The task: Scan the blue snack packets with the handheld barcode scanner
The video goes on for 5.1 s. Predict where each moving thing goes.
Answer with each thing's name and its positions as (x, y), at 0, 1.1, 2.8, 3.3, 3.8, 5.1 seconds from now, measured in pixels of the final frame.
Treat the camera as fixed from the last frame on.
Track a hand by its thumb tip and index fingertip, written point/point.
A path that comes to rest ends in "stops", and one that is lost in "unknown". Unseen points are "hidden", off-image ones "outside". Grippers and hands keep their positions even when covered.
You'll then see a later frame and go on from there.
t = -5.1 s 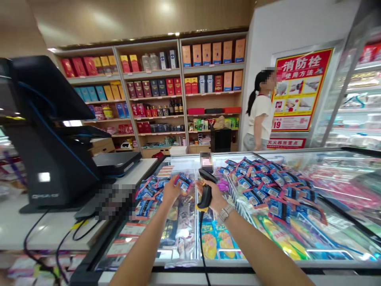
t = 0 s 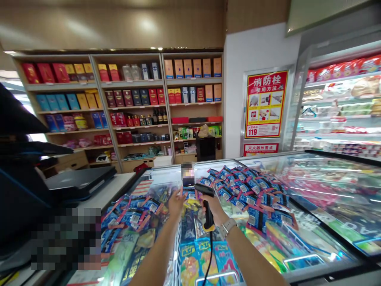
black and yellow barcode scanner: (207, 206) (199, 209) (230, 198) (217, 203) (201, 209) (171, 205)
blue snack packet: hidden hidden hidden (181, 195) (181, 197) (151, 202)
right hand: (200, 196)/(203, 201) (192, 200)/(193, 201) (226, 189)/(229, 192) unknown

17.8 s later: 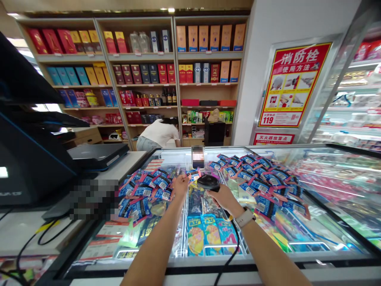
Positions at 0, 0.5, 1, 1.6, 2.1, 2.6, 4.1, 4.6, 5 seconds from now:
black and yellow barcode scanner: (212, 189) (201, 186) (164, 197) (206, 181) (233, 174) (233, 175) (210, 193) (168, 183) (161, 187)
blue snack packet: (193, 177) (179, 175) (149, 185) hidden hidden hidden hidden hidden hidden
blue snack packet: hidden hidden hidden hidden (219, 164) (217, 168) hidden (148, 176) (137, 181)
left hand: (191, 175)/(187, 179) (174, 173)/(173, 169) (155, 196)/(155, 184) (182, 180)/(183, 172) (216, 164)/(218, 164) (220, 169)/(217, 167) unknown
right hand: (206, 192)/(212, 198) (195, 177)/(195, 178) (159, 187)/(160, 189) (202, 174)/(204, 175) (231, 166)/(231, 166) (230, 166)/(229, 167) (202, 190)/(206, 194) (166, 174)/(166, 176) (158, 179)/(158, 179)

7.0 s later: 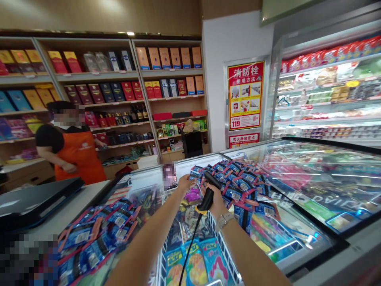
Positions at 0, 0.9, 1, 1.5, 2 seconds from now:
black and yellow barcode scanner: (210, 192) (179, 225) (179, 226) (182, 225) (152, 228)
blue snack packet: (195, 176) (154, 208) (155, 209) (154, 208) (125, 217)
left hand: (199, 179)/(195, 179) (153, 209)/(148, 220) (153, 209)/(149, 220) (154, 209)/(150, 218) (123, 218)/(121, 214)
right hand: (206, 183)/(208, 184) (172, 226)/(176, 230) (171, 228)/(176, 234) (172, 224)/(176, 226) (146, 219)/(148, 218)

